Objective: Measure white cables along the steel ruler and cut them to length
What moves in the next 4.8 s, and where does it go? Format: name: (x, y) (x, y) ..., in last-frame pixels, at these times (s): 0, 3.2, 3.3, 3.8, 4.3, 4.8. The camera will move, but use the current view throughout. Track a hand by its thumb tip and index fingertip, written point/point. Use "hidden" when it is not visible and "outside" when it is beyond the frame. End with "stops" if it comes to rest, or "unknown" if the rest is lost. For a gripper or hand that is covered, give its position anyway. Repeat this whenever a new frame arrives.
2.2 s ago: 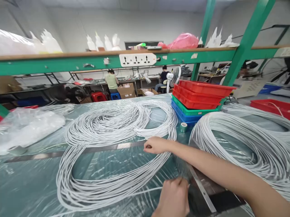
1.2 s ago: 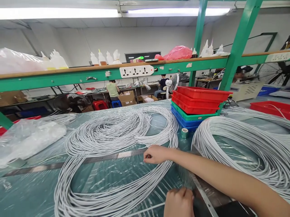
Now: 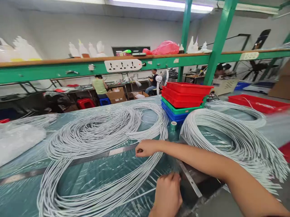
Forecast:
single white cable: (131, 200) (119, 194) hidden hidden hidden hidden
right hand: (137, 157)/(138, 157) (162, 126)/(168, 130) (156, 124)/(161, 128) (141, 150)/(146, 153) (140, 149)/(146, 152) (141, 147)/(147, 151)

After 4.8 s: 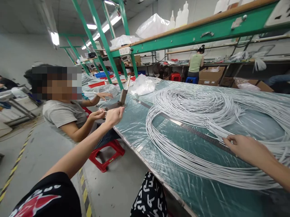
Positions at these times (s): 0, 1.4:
single white cable: (105, 111) (161, 134)
left hand: (124, 109)/(122, 115) outside
right hand: (224, 138)/(228, 147) (234, 131)/(235, 137)

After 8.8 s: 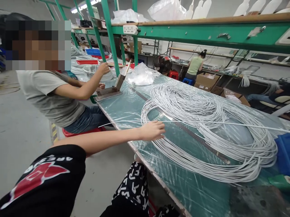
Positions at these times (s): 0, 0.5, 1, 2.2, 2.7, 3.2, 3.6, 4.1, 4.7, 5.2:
single white cable: (190, 122) (217, 108) (185, 138) hidden hidden hidden hidden hidden hidden hidden
single white cable: hidden hidden hidden (119, 96) (120, 110) (166, 127) (166, 129) (173, 129) (172, 130) (163, 123)
left hand: (164, 138)/(163, 133) (150, 96)/(147, 93) (152, 99)/(150, 100) (149, 131)/(152, 128) (139, 120)/(139, 121) (236, 201)/(231, 198) (241, 210)/(237, 216) (241, 211)/outside (242, 212)/outside (241, 213)/outside

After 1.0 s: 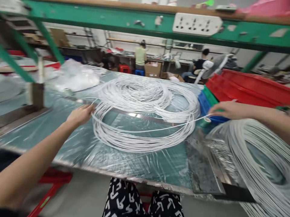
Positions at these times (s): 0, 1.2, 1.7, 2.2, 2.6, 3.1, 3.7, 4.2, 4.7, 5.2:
single white cable: hidden (15, 127) (31, 147) (115, 134) (116, 136) (121, 134) (118, 137) (102, 135) (114, 140) (96, 140)
left hand: (97, 107)/(97, 108) (100, 148)/(105, 141) (82, 142)/(85, 142) (188, 158)/(186, 157) (191, 162)/(191, 167) (191, 162)/(193, 167) (192, 162)/(193, 168) (192, 163)/(193, 168) (193, 162)/(194, 168) (190, 163)/(193, 167)

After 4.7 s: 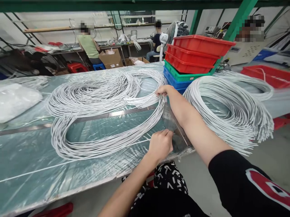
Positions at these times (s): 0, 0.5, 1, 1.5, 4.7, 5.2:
single white cable: (59, 165) (34, 178) (18, 188) (7, 195) hidden hidden
left hand: (168, 136)/(170, 139) (166, 137)/(170, 139) (168, 138)/(170, 139) (168, 138)/(170, 139) (70, 144)/(74, 131) outside
right hand: (157, 95)/(159, 95) (160, 94)/(162, 94) (160, 94)/(162, 96) (161, 94)/(163, 96) (152, 83)/(155, 85) unknown

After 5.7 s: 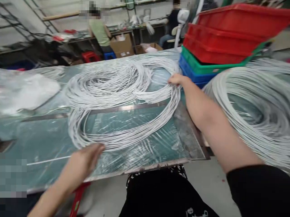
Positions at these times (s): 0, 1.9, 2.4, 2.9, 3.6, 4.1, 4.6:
single white cable: (48, 160) (90, 156) (75, 161) (70, 162) (138, 147) (141, 147) (136, 151)
left hand: (104, 150)/(104, 152) (179, 145)/(183, 148) (178, 147)/(182, 149) (178, 147)/(182, 148) (175, 143)/(181, 146) stops
right hand: (169, 83)/(172, 84) (170, 81)/(173, 81) (170, 83)/(172, 84) (176, 88)/(178, 86) (173, 80)/(176, 77) (172, 80)/(175, 82) (171, 83)/(173, 83)

